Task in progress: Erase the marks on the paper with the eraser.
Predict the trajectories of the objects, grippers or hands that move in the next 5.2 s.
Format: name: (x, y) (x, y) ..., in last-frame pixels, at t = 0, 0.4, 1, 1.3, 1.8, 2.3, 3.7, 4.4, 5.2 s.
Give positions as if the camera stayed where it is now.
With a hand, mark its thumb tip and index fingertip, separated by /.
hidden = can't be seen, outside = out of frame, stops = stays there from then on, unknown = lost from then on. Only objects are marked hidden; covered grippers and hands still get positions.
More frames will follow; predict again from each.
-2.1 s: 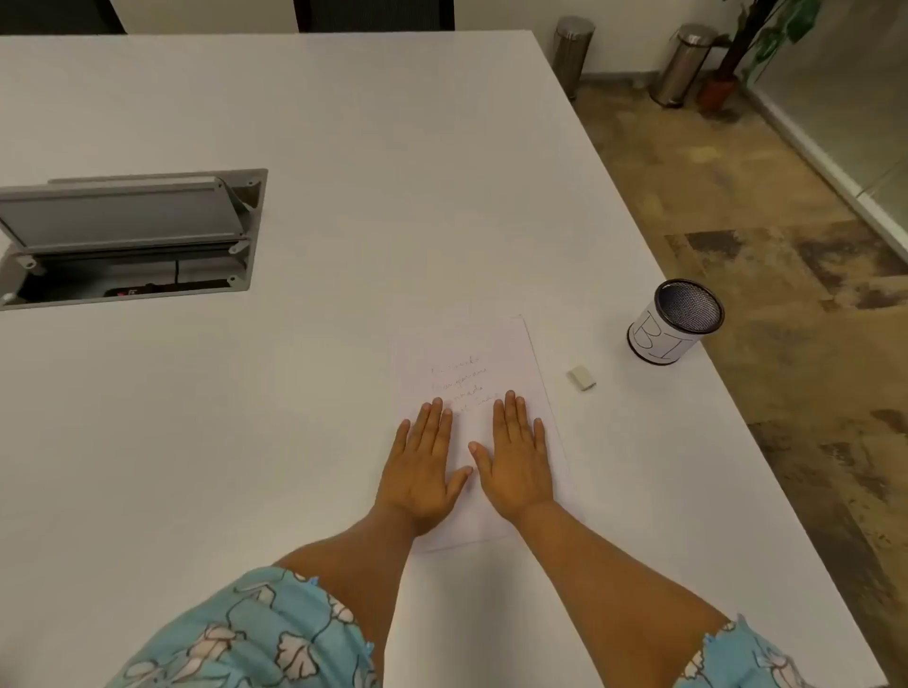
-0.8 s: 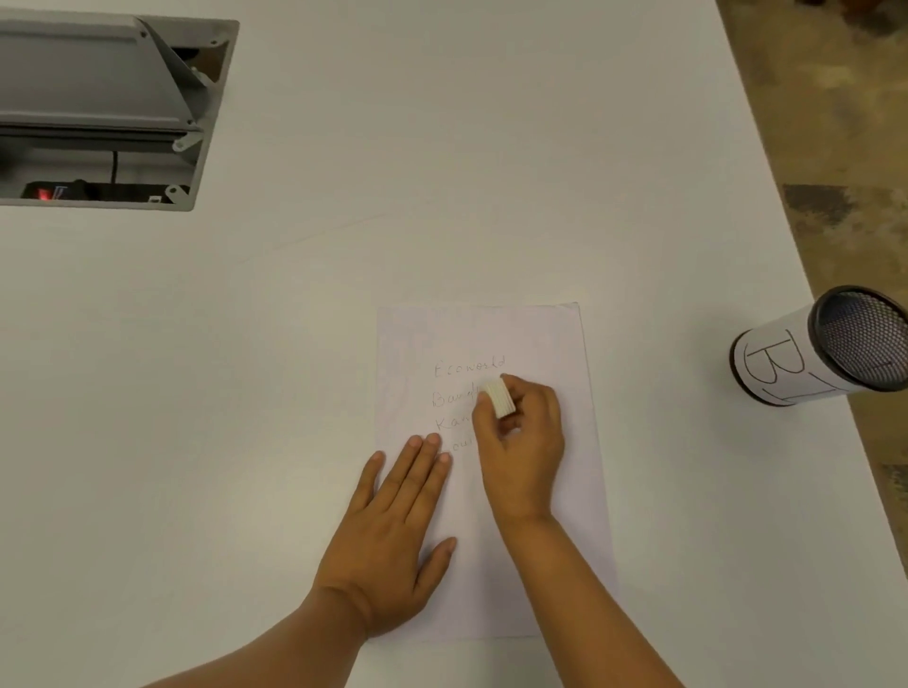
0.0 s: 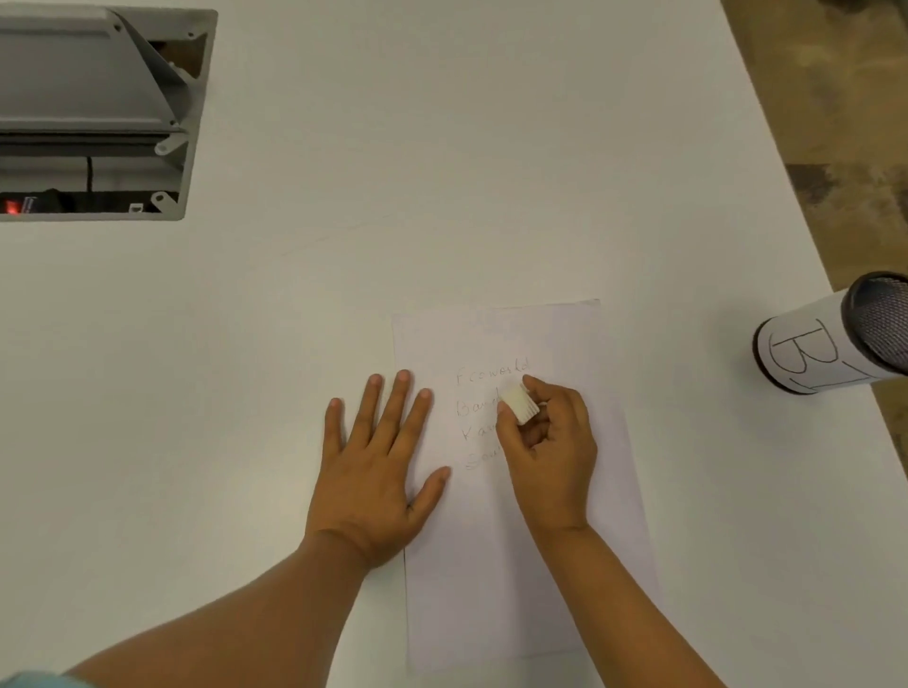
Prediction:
small white eraser: (519, 401) (467, 386) (476, 385) (484, 378) (470, 394) (468, 384) (552, 377) (518, 379) (485, 388)
left hand: (443, 458)/(421, 387) (443, 457)/(420, 389) (443, 459)/(421, 388) (442, 458)/(422, 388) (444, 458)/(420, 388) (443, 457)/(420, 386) (470, 483)/(430, 335) (474, 513)/(435, 339) (477, 517)/(439, 337)
right hand: (502, 405)/(519, 381) (465, 387)/(480, 365) (466, 384)/(483, 372) (462, 381)/(479, 371) (456, 396)/(472, 386) (454, 382)/(470, 372) (536, 370)/(553, 364) (484, 381)/(501, 371) (476, 385)/(492, 375)

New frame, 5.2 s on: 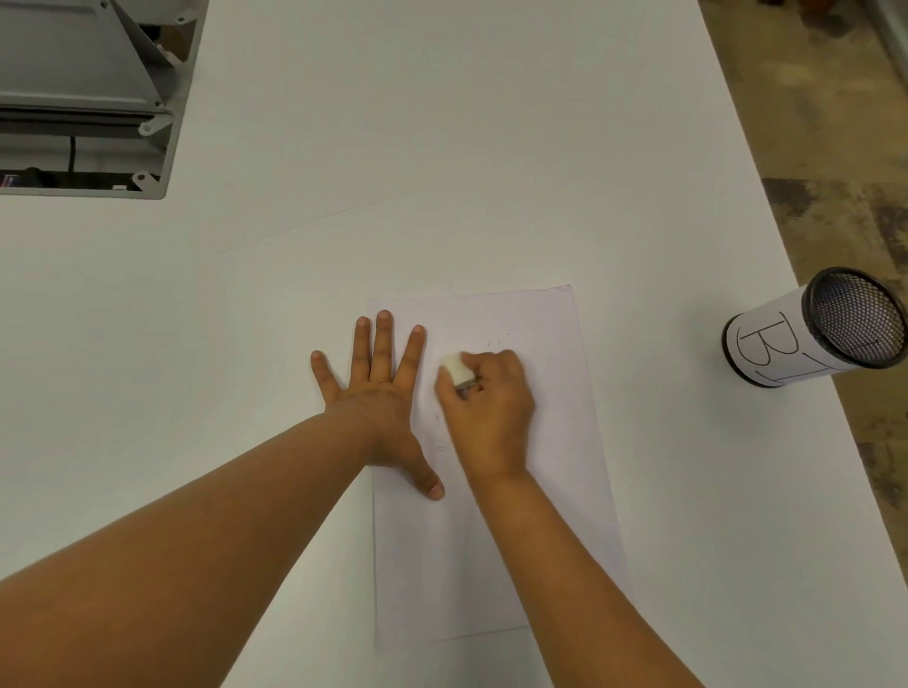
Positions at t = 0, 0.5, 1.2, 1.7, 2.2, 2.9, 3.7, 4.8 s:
small white eraser: (458, 370) (503, 353) (508, 351) (471, 408) (490, 407) (488, 415) (443, 426) (471, 443)
left hand: (447, 499)/(415, 320) (449, 500)/(416, 320) (449, 497)/(416, 318) (446, 523)/(403, 347) (445, 537)/(401, 354) stops
right hand: (451, 369)/(468, 361) (484, 351)/(502, 345) (496, 345)/(513, 343) (457, 407)/(475, 399) (453, 417)/(470, 407) (470, 418)/(487, 409) (428, 430)/(445, 419) (445, 450)/(462, 438)

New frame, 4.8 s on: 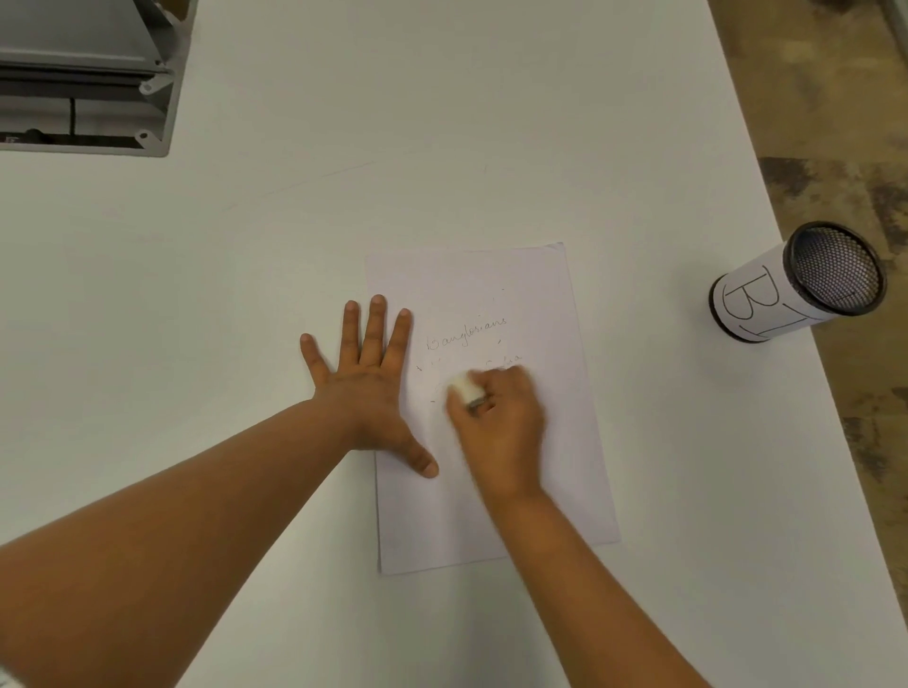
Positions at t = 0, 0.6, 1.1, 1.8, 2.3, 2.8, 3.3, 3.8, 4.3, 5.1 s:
small white eraser: (467, 390) (513, 370) (507, 375) (523, 360) (439, 361) (440, 358) (514, 325) (517, 328) (478, 352) (439, 347)
right hand: (442, 397)/(459, 386) (494, 369)/(510, 364) (488, 378)/(502, 376) (495, 369)/(509, 367) (418, 361)/(433, 346) (444, 349)/(460, 340) (502, 322)/(517, 320) (491, 333)/(506, 331) (463, 350)/(479, 338) (424, 346)/(439, 331)

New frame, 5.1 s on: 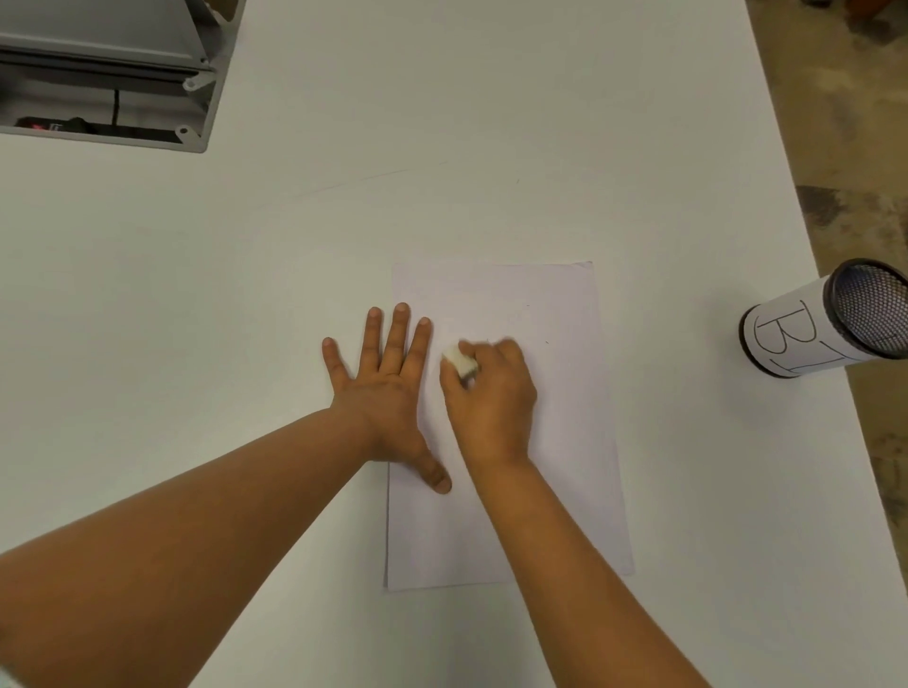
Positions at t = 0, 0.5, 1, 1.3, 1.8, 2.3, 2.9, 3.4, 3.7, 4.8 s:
small white eraser: (460, 360) (458, 356) (459, 371) (470, 415) (468, 370) (459, 313) (460, 308) (483, 312) (509, 370) (502, 370)
left hand: (456, 488)/(423, 313) (457, 488)/(424, 313) (457, 488)/(424, 313) (458, 490)/(424, 314) (457, 490)/(423, 314) (459, 490)/(424, 312) (458, 491)/(423, 314) (457, 488)/(424, 313) (456, 489)/(423, 314) (496, 460)/(456, 298)
right hand: (445, 359)/(460, 344) (444, 350)/(459, 336) (443, 370)/(458, 357) (453, 417)/(473, 396) (455, 365)/(472, 352) (450, 319)/(464, 308) (453, 314)/(469, 303) (472, 307)/(490, 298) (496, 367)/(514, 351) (486, 367)/(504, 357)

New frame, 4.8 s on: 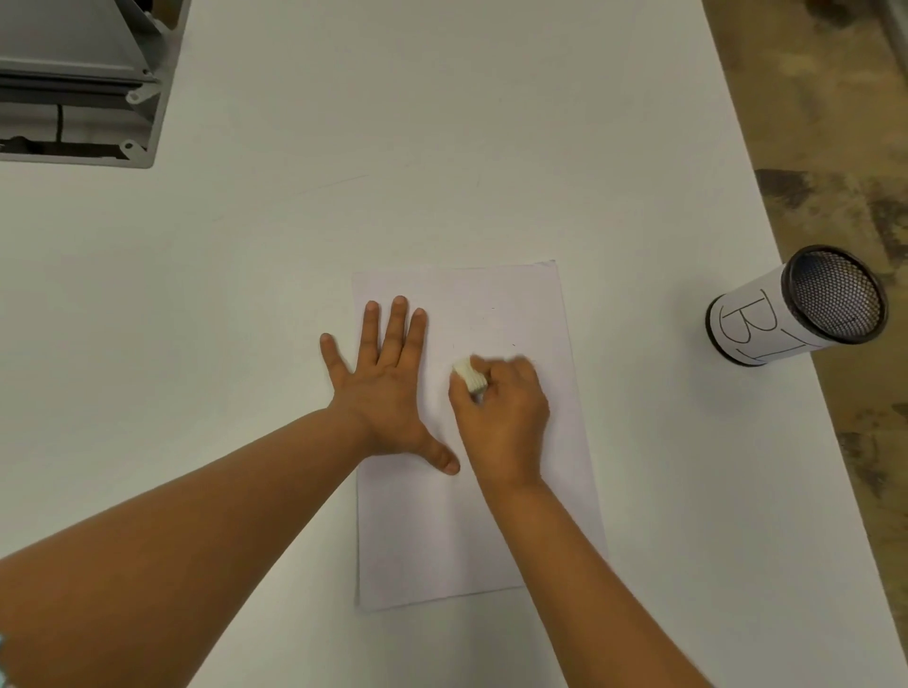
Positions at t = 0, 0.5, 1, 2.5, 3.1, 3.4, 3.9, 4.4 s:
small white eraser: (470, 374) (460, 340) (458, 350) (492, 317) (495, 305) (482, 313) (512, 293) (515, 295)
right hand: (454, 373)/(471, 362) (449, 352)/(465, 340) (446, 346)/(461, 335) (479, 311)/(494, 301) (482, 302)/(497, 291) (470, 311)/(485, 299) (503, 291)/(517, 286) (507, 294)/(522, 286)

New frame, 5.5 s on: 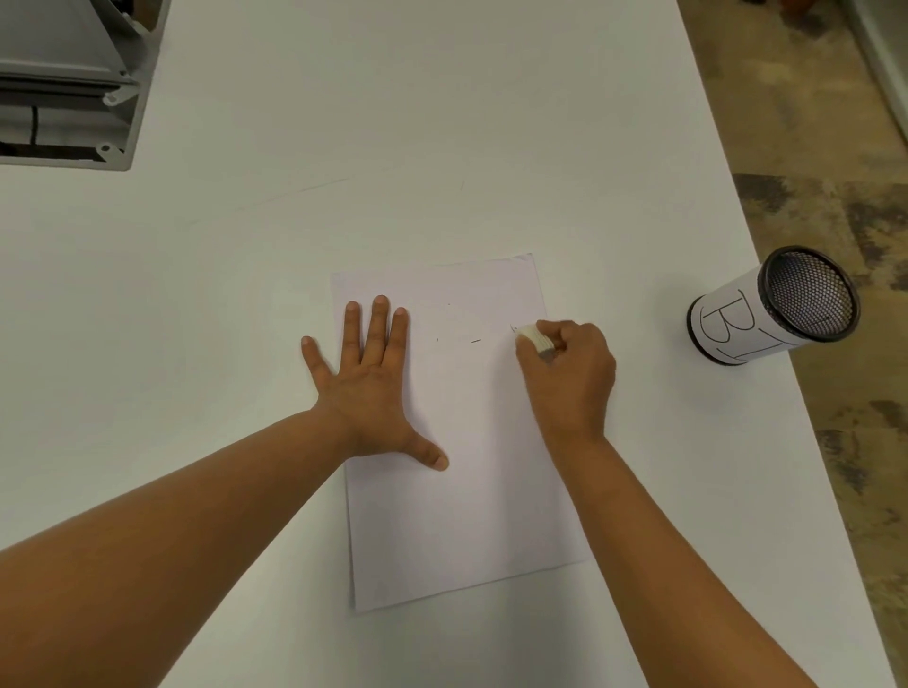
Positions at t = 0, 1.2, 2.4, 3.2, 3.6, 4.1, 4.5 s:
small white eraser: (533, 339) (516, 388) (475, 377) (436, 370) (432, 364) (490, 329) (494, 328)
left hand: (454, 466)/(398, 303) (408, 493)/(375, 416) (405, 490)/(376, 416) (406, 489)/(376, 416) (407, 489)/(377, 419) (408, 495)/(379, 419) (485, 443)/(465, 372)
right hand: (523, 342)/(537, 335) (514, 390)/(516, 377) (455, 380)/(471, 368) (415, 373)/(429, 361) (428, 355)/(444, 345) (483, 323)/(492, 322) (490, 321)/(494, 318)

